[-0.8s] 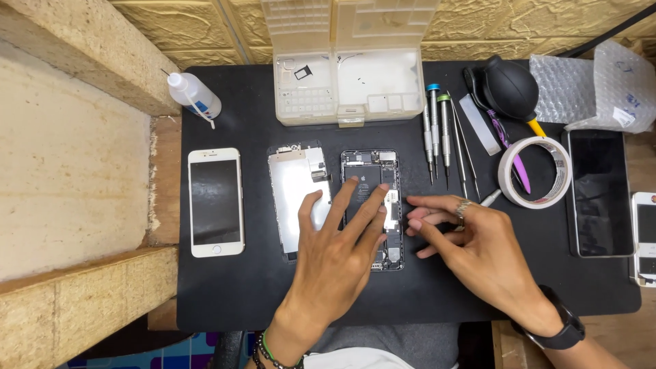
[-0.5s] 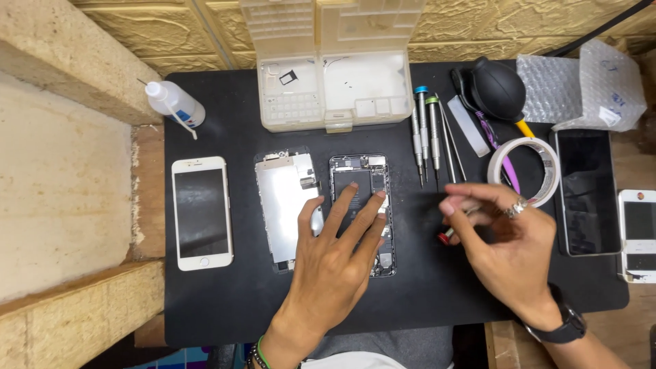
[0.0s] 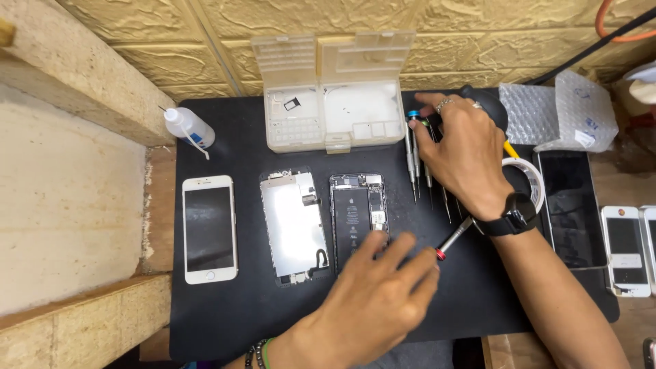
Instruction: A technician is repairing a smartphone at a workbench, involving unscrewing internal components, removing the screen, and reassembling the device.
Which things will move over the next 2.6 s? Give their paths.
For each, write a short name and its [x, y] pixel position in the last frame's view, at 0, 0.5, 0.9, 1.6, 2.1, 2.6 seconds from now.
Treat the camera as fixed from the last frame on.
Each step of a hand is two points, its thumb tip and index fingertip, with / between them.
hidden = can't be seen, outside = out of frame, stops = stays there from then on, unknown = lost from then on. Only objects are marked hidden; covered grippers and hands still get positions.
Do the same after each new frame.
blue-capped precision screwdriver: [416, 154] [415, 151] [423, 104] [289, 51] [284, 66] [285, 65]
left hand: [415, 284]/[427, 268] [408, 233]/[408, 234] [377, 196]/[381, 193] [229, 116]/[236, 108] [238, 115]/[243, 108] [243, 114]/[251, 107]
right hand: [419, 124]/[420, 99] [423, 117]/[418, 108] [448, 77]/[447, 66] [341, 44]/[368, 20] [330, 59]/[353, 37] [330, 58]/[351, 36]

